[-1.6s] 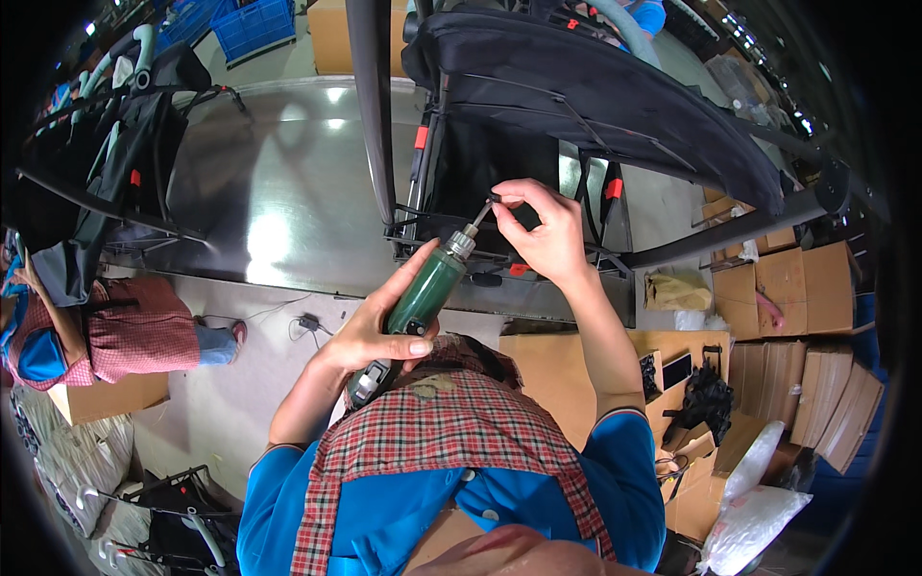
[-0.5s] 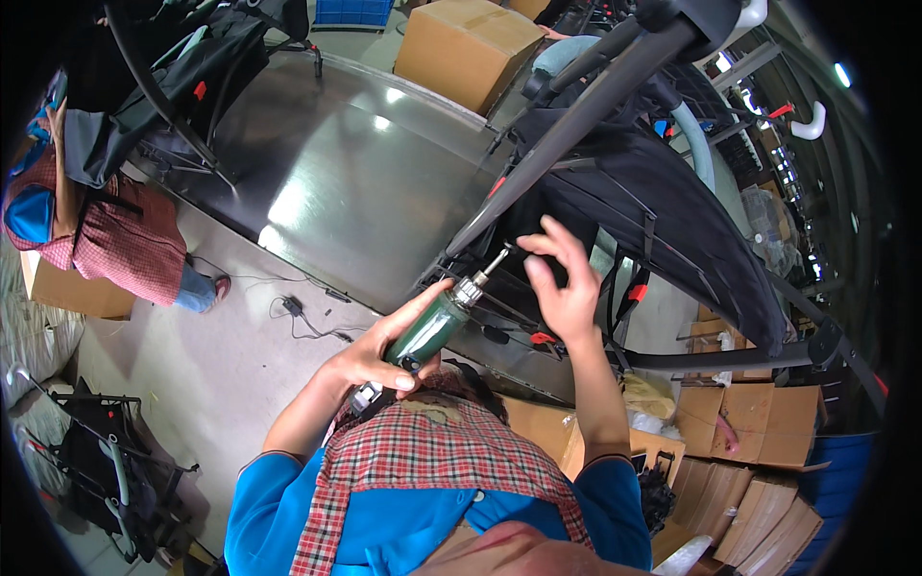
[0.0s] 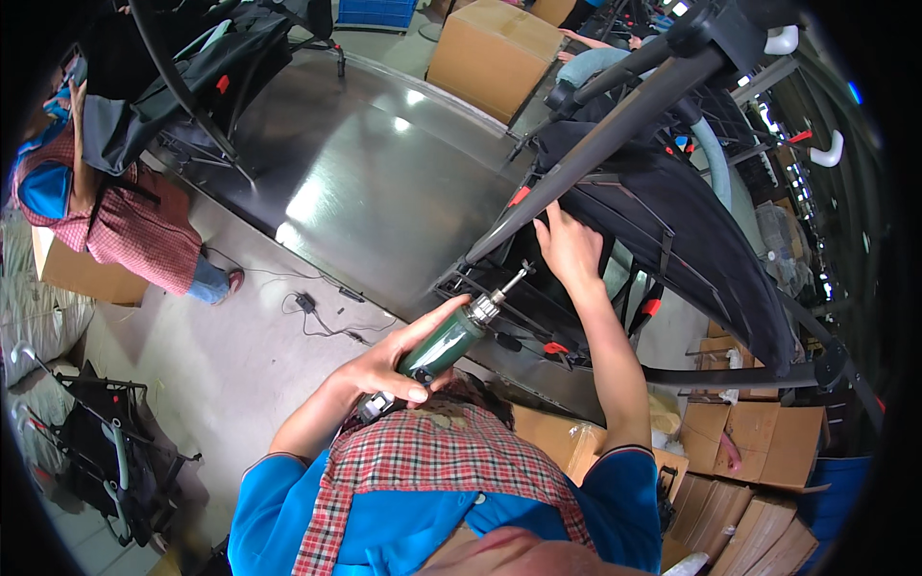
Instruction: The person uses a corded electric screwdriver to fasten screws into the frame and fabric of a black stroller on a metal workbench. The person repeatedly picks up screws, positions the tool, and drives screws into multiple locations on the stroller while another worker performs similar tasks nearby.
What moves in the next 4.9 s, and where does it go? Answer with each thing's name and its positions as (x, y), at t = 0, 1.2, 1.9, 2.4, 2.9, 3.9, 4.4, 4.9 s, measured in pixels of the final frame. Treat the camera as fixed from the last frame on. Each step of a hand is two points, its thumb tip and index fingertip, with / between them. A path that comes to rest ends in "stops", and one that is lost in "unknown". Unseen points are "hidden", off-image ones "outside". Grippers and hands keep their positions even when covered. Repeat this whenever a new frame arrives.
green corded electric screwdriver: (441, 347) (446, 353) (449, 350) (451, 343) (494, 281) (506, 256) (517, 250) (505, 293)
small black screw: (527, 268) (539, 280) (544, 280) (540, 270) (554, 180) hidden hidden hidden
left hand: (430, 401)/(462, 298) (438, 404)/(471, 305) (436, 397)/(476, 301) (442, 388)/(474, 292) (522, 312)/(496, 233) (533, 289)/(502, 217) (537, 280)/(513, 214) (530, 323)/(517, 248)
right hand: (537, 225)/(546, 180) (524, 225)/(533, 179) (521, 182)/(523, 204) (529, 181)/(532, 201) (529, 188)/(531, 187) (539, 184)/(539, 181) (548, 187)/(547, 184) (534, 186)/(548, 184)

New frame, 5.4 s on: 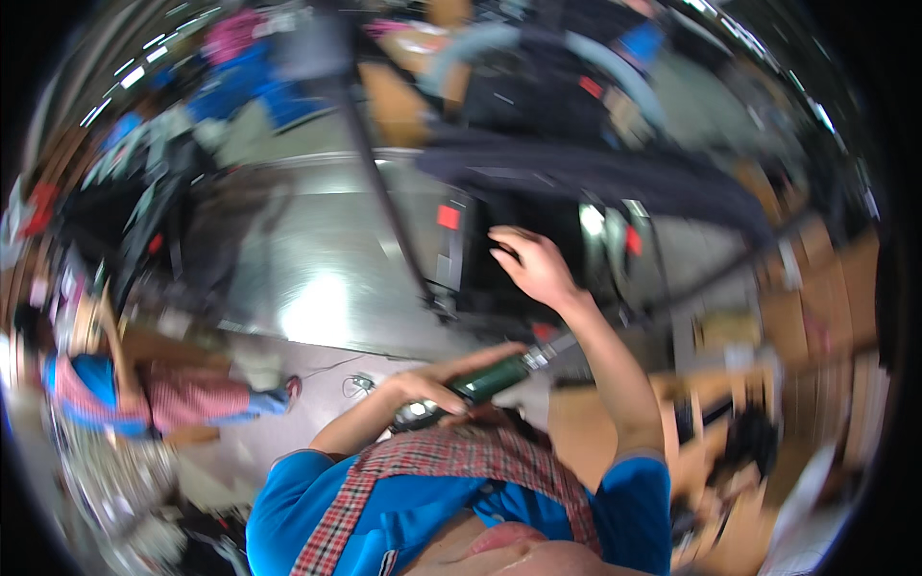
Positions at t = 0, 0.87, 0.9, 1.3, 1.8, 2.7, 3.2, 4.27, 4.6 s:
green corded electric screwdriver: (483, 382) (601, 447) (601, 443) (473, 327) (513, 378) (537, 362) (544, 360) (598, 283) (598, 281)
small black screw: hidden hidden hidden hidden (566, 272) (598, 269) (588, 259) (624, 213) (623, 212)
left hand: (462, 414)/(515, 346) (597, 467)/(614, 423) (596, 464)/(611, 415) (470, 333)/(460, 288) (531, 425)/(521, 324) (527, 412)/(547, 306) (547, 401)/(541, 303) (631, 307)/(591, 244) (632, 304)/(588, 244)
right hand: (498, 252)/(494, 236) (672, 409)/(675, 399) (673, 408)/(677, 401) (683, 372)/(687, 371) (566, 279)/(571, 265) (697, 278)/(710, 262) (619, 197)/(608, 185) (591, 204)/(600, 201) (599, 205)/(604, 202)

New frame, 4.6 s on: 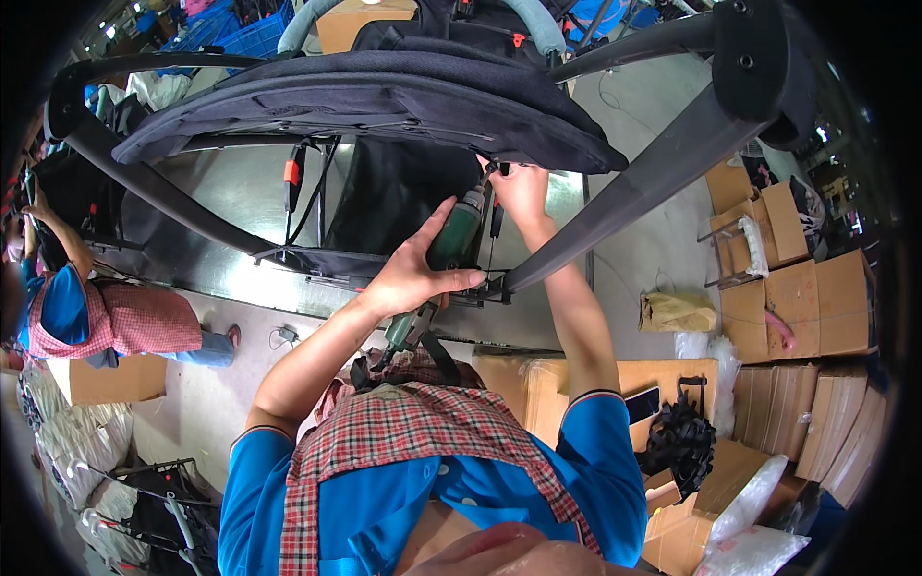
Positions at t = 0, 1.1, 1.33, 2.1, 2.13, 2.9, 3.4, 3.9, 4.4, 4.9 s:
green corded electric screwdriver: (449, 248) (461, 244) (463, 240) (211, 308) (214, 294) (299, 210) (305, 250) (287, 382) (320, 390) (297, 379)
black stroller with fabric seat: (389, 115) (389, 115) (389, 115) (412, 107) (413, 110) (432, 104) (427, 197) (398, 225) stops
left hand: (484, 280)/(452, 203) (482, 270)/(460, 200) (483, 266)/(464, 201) (186, 317)/(214, 284) (192, 297)/(214, 263) (330, 150)/(336, 175) (328, 206)/(339, 212) (287, 352)/(306, 353) (331, 371)/(339, 372) (298, 358)/(300, 338)
right hand: (487, 160)/(495, 157) (503, 165)/(500, 159) (504, 163)/(504, 160) (534, 161)/(533, 150) (536, 164)/(536, 154) (534, 165)/(528, 178) (566, 197)/(557, 197) (625, 358)/(623, 356) (576, 388)/(582, 386) (597, 381)/(605, 381)

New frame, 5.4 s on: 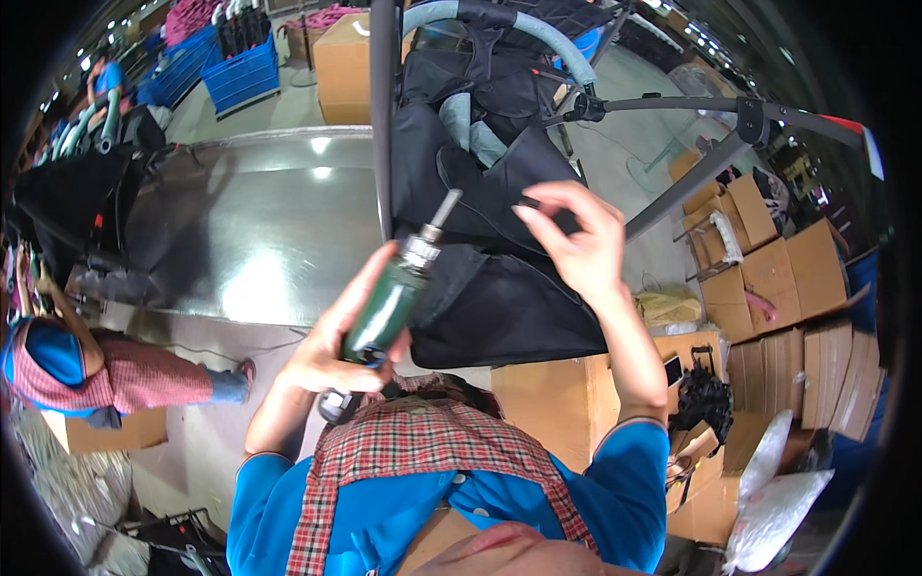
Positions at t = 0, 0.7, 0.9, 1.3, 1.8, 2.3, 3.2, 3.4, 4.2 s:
green corded electric screwdriver: (382, 314) (387, 267) (376, 274) (326, 282) (304, 273) (301, 256) (354, 171) (352, 164) (369, 417)
black stroller with fabric seat: (490, 216) (490, 216) (490, 216) (522, 231) (461, 158) (429, 139) (482, 161) (483, 166) (519, 199)
small black screw: (527, 203) (475, 166) (486, 171) (408, 169) (361, 149) (343, 120) (412, 7) (407, 3) hidden
left hand: (379, 386)/(382, 247) (372, 332)/(412, 214) (328, 334)/(413, 218) (280, 351)/(357, 210) (266, 347)/(331, 200) (269, 321)/(321, 187) (359, 234)/(376, 97) (332, 206)/(396, 98) (346, 389)/(363, 395)
right hand: (532, 212)/(541, 193) (485, 171)/(480, 152) (474, 185)/(483, 138) (518, 194)/(553, 174) outside (435, 22)/outside (464, 35)/outside (469, 36)/outside (673, 195)/(659, 186)

